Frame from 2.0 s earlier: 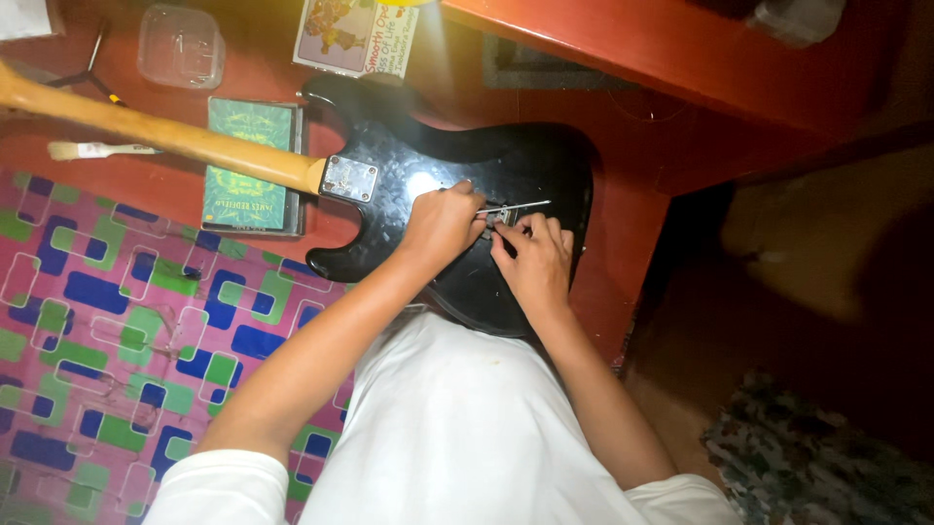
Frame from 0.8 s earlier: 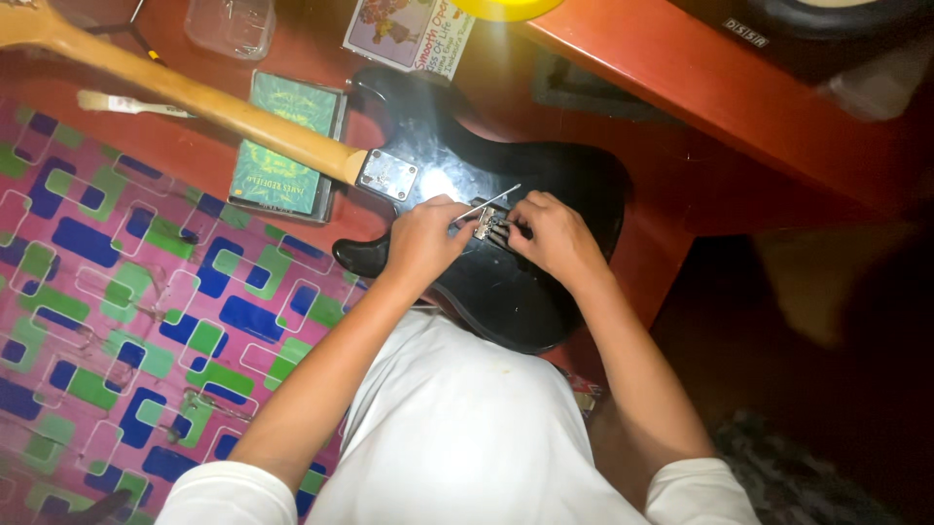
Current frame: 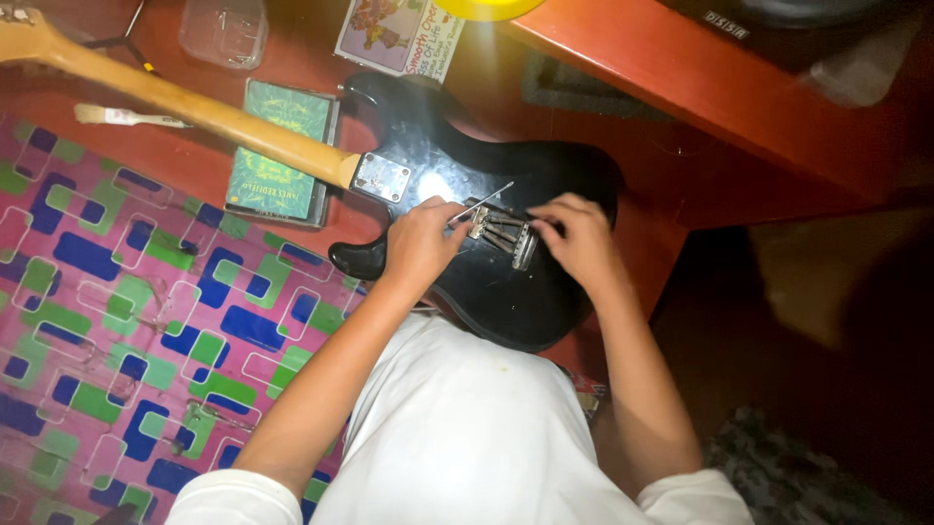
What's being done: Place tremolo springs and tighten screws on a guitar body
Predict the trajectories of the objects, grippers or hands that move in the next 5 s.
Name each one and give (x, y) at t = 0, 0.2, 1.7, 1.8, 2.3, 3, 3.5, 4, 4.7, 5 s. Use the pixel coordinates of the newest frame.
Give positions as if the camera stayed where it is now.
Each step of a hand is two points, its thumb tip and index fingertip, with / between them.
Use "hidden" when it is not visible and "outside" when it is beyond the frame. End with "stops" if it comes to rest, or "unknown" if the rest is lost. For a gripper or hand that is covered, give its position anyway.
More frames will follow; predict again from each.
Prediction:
red-handled screwdriver: (470, 209) (471, 210) (523, 258) (526, 256) (532, 254) (527, 255) (528, 253) (534, 249) (528, 257) (527, 257)
right hand: (537, 226)/(530, 215) (566, 236)/(555, 227) (545, 273)/(540, 263) (548, 268)/(542, 260) (549, 265)/(542, 257) (546, 262)/(540, 257) (546, 261)/(540, 255) (563, 266)/(558, 253) (555, 265)/(557, 276) (550, 282)/(560, 268)

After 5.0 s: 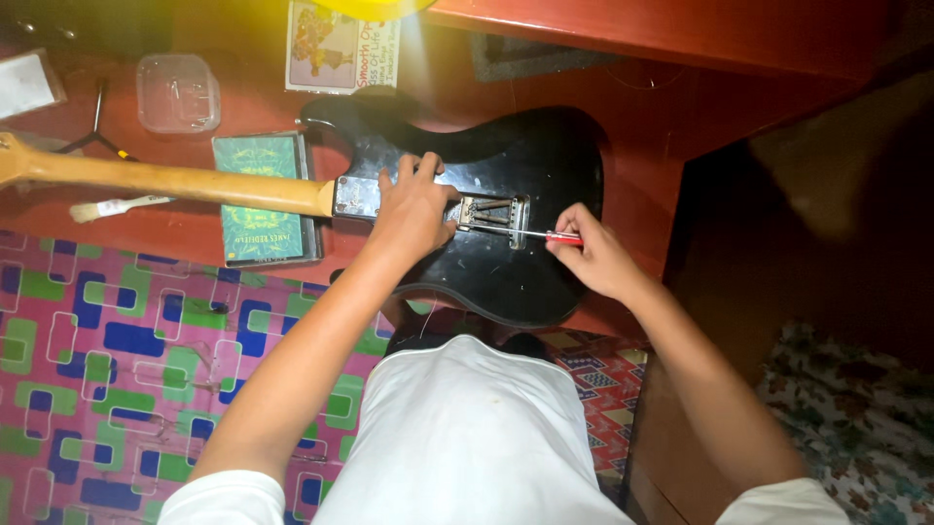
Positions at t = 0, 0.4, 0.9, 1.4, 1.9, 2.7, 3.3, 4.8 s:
red-handled screwdriver: (525, 232) (526, 237) (533, 219) (522, 206) (523, 204) stops
right hand: (554, 250)/(561, 234) (544, 251)/(553, 232) (564, 215)/(546, 216) (553, 201)/(544, 206) (554, 196)/(544, 202) (555, 218)/(559, 200) (552, 209)/(552, 203) (555, 207)/(552, 205)

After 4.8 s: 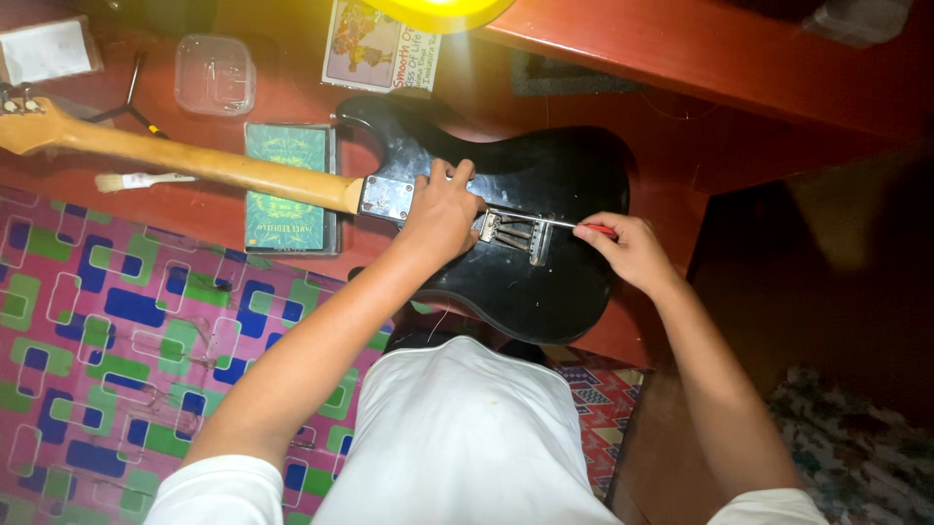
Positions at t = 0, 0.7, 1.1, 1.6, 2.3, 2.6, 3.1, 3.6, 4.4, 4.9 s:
red-handled screwdriver: (555, 223) (556, 224) (551, 225) (550, 227) (552, 227) (549, 230) (546, 245) stops
right hand: (579, 228)/(577, 226) (580, 230)/(576, 232) (578, 233)/(575, 240) (587, 223)/(585, 245) (576, 239)/(582, 229) (572, 239)/(576, 240) (572, 239)/(562, 240) (573, 242)/(560, 246) (575, 243)/(576, 246) (575, 259)/(582, 244)

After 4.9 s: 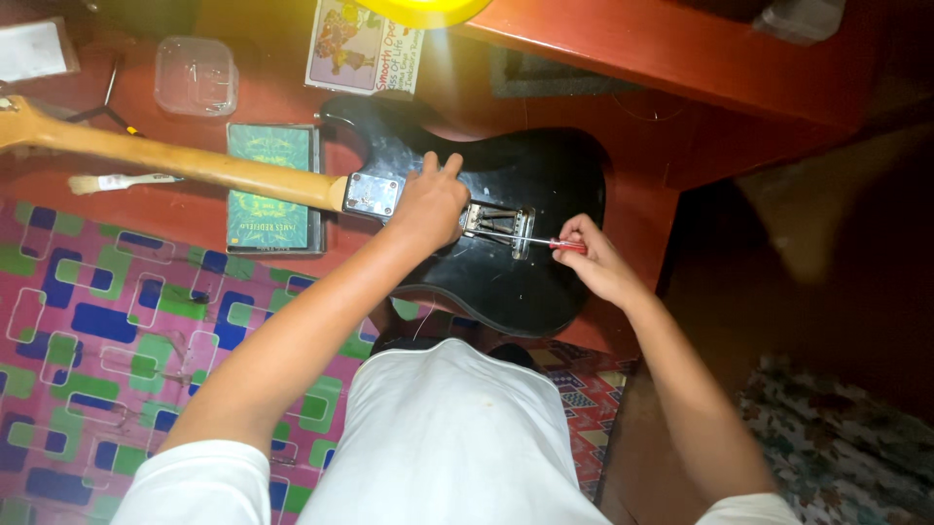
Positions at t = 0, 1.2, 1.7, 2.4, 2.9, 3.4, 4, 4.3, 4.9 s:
red-handled screwdriver: (530, 241) (527, 243) (528, 245) (534, 221) (532, 223) (530, 220) (529, 225) (529, 228) (530, 218)
right hand: (555, 252)/(561, 238) (555, 239)/(556, 257) (551, 244)/(559, 258) (559, 221)/(566, 231) (557, 215)/(559, 238) (563, 223)/(568, 220) (556, 229)/(557, 228) (553, 231)/(557, 257) (546, 212)/(553, 234)

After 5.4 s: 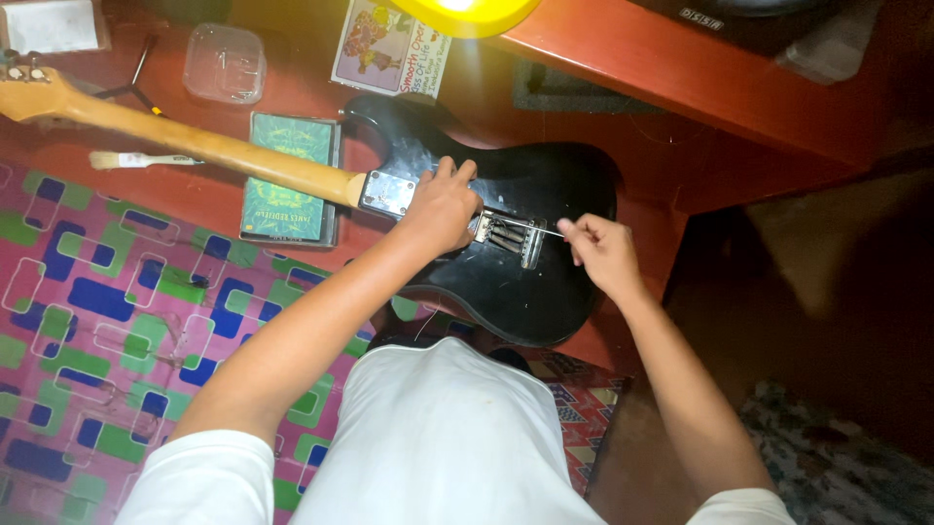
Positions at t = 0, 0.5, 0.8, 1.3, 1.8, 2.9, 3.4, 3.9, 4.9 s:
red-handled screwdriver: (543, 230) (533, 257) stops
right hand: (562, 223)/(567, 245) (548, 262)/(544, 255) (546, 259)/(542, 255) (549, 255)/(545, 252) (561, 269)/(561, 253) (555, 256)/(552, 258) (562, 260)/(569, 253) (564, 256)/(556, 260) (555, 256)/(558, 268)

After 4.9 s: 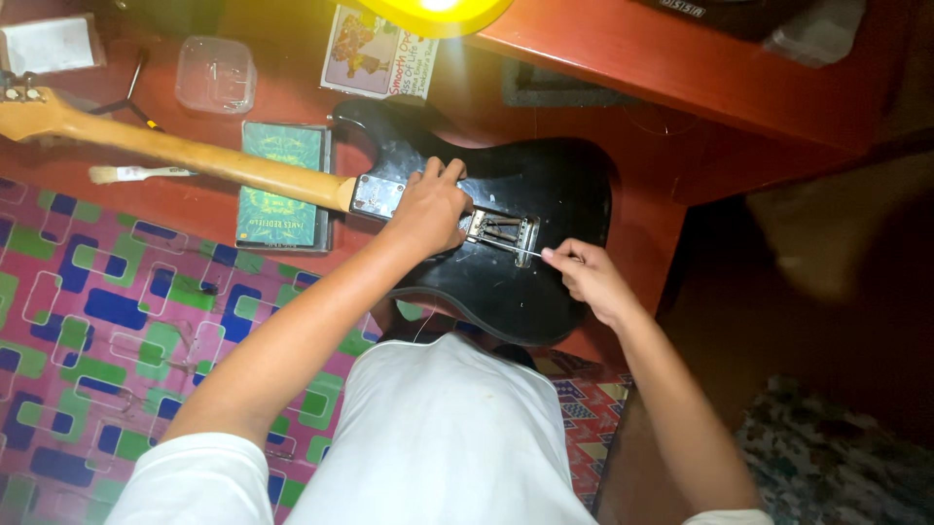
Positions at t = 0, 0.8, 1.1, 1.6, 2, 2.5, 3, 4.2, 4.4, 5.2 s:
red-handled screwdriver: (530, 252) (535, 223) (534, 225) (534, 224) (537, 229) (536, 231) (537, 229) (587, 233) (560, 256) (552, 194)
right hand: (548, 255)/(552, 267) (556, 223)/(551, 223) (556, 226)/(552, 227) (565, 232)/(568, 220) (569, 231)/(564, 239) (559, 225)/(559, 246) (565, 223)/(561, 245) (603, 259)/(591, 255) (528, 256)/(533, 245) (539, 222)/(539, 209)

